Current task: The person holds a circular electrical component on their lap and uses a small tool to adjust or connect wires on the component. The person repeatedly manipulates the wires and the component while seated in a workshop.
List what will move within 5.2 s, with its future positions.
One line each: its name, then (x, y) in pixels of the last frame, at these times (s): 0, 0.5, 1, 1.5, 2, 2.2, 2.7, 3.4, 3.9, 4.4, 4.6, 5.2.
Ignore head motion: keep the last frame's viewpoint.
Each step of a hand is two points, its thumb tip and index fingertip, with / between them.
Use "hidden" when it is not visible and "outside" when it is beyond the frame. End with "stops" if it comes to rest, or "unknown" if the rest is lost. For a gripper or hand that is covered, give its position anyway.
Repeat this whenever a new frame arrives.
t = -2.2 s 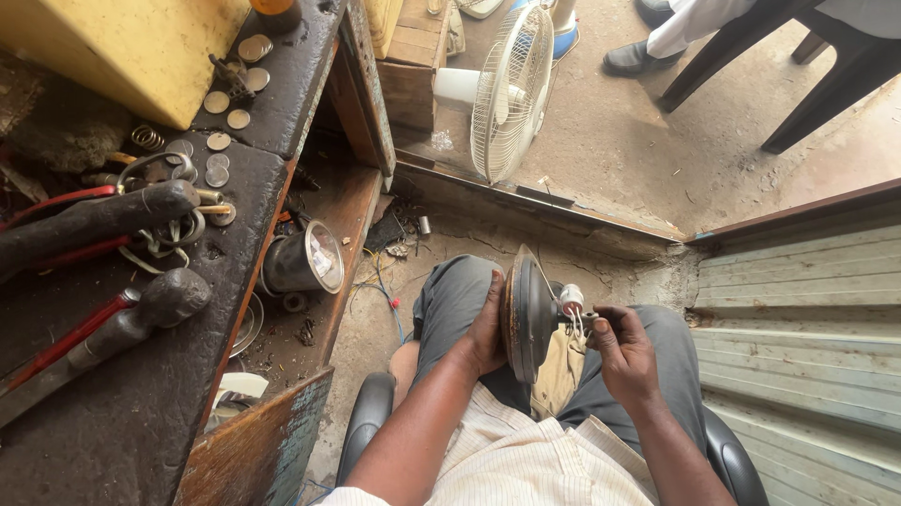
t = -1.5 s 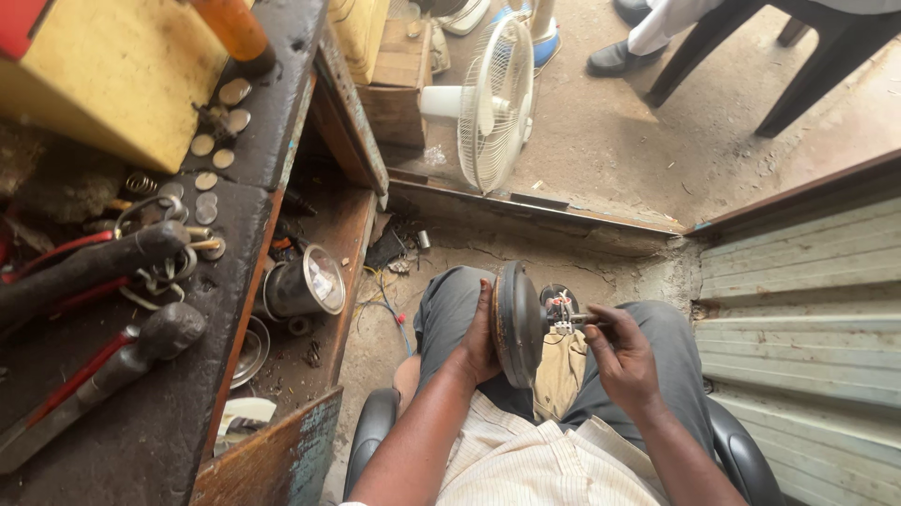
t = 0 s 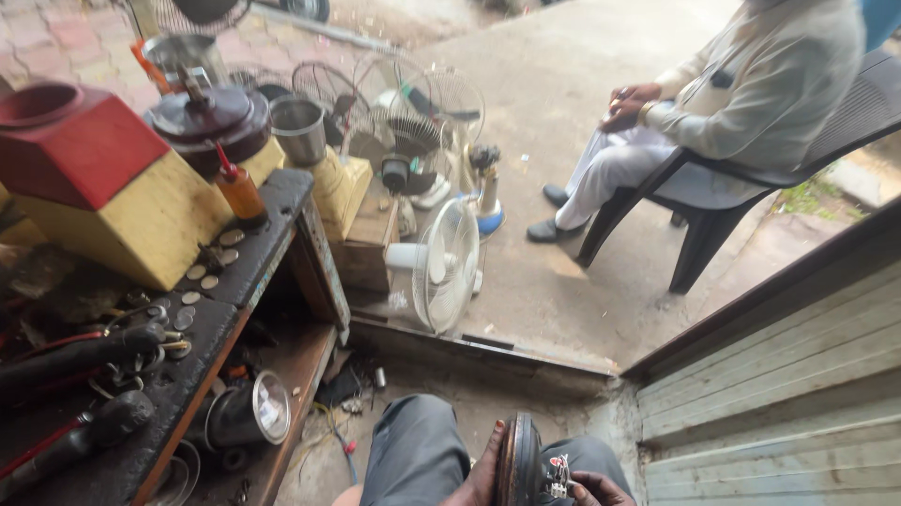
round black ceiling fan motor with shaft and wires: (524, 464) (490, 461) (457, 443) (449, 438) (445, 441) (447, 439) (451, 440) (448, 439) (450, 440) (450, 441) (445, 441) (443, 437)
left hand: (496, 423)/(533, 440) (454, 412)/(503, 426) (420, 400)/(475, 415) (410, 396)/(470, 414) (412, 399)/(466, 412) (412, 399)/(466, 413) (414, 397)/(471, 417) stops
right hand: (570, 476)/(568, 461) (550, 470)/(544, 454) (512, 443)/(516, 447) (497, 443)/(500, 417) (495, 439)/(493, 422) (493, 437)/(495, 423) (495, 423)/(509, 442) (495, 439)/(497, 424) (496, 443)/(496, 427) (494, 436)/(499, 430) (494, 429)/(503, 440) (492, 435)/(495, 422)

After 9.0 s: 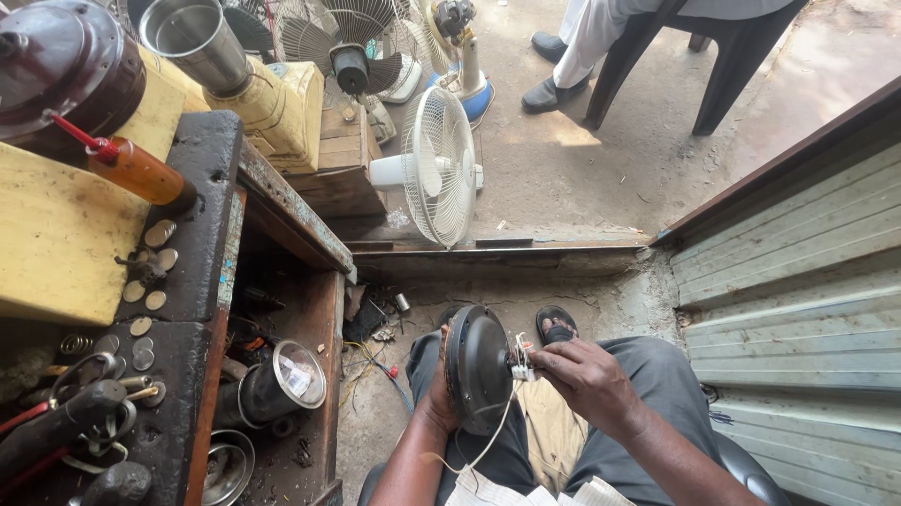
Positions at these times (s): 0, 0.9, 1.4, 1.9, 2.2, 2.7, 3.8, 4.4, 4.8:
right hand: (538, 376)/(534, 355) (533, 371)/(539, 356) (544, 352)/(556, 378) (543, 373)/(539, 350) (538, 367)/(540, 352) (552, 353)/(559, 352) (547, 362)/(552, 349) (541, 361)/(553, 364) (545, 356)/(554, 353)

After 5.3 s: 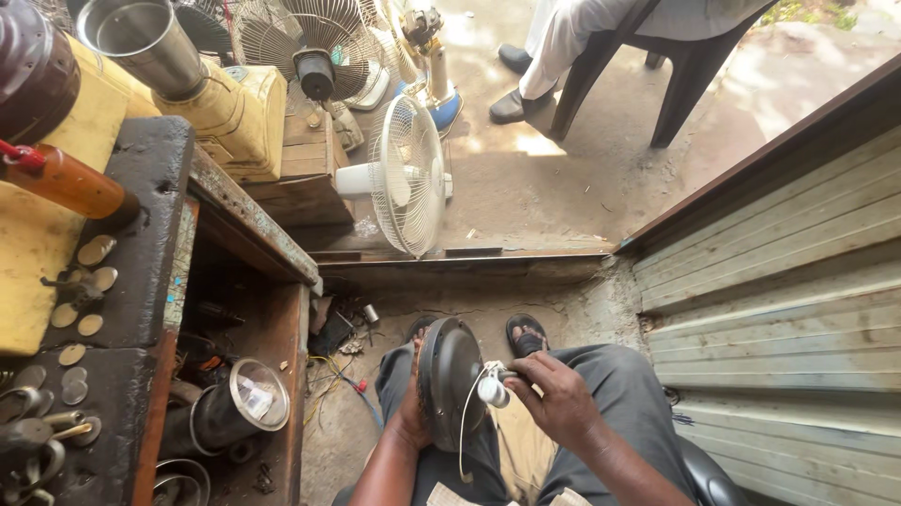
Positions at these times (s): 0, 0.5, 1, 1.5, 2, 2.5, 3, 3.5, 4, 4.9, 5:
right hand: (506, 383)/(511, 370) (506, 387)/(511, 372) (512, 397)/(511, 377) (509, 384)/(518, 372) (505, 372)/(517, 376) (508, 382)/(512, 363) (504, 383)/(510, 367) (504, 364)/(525, 377) (511, 382)/(512, 362) (508, 360)/(517, 376) (509, 362)/(517, 361)

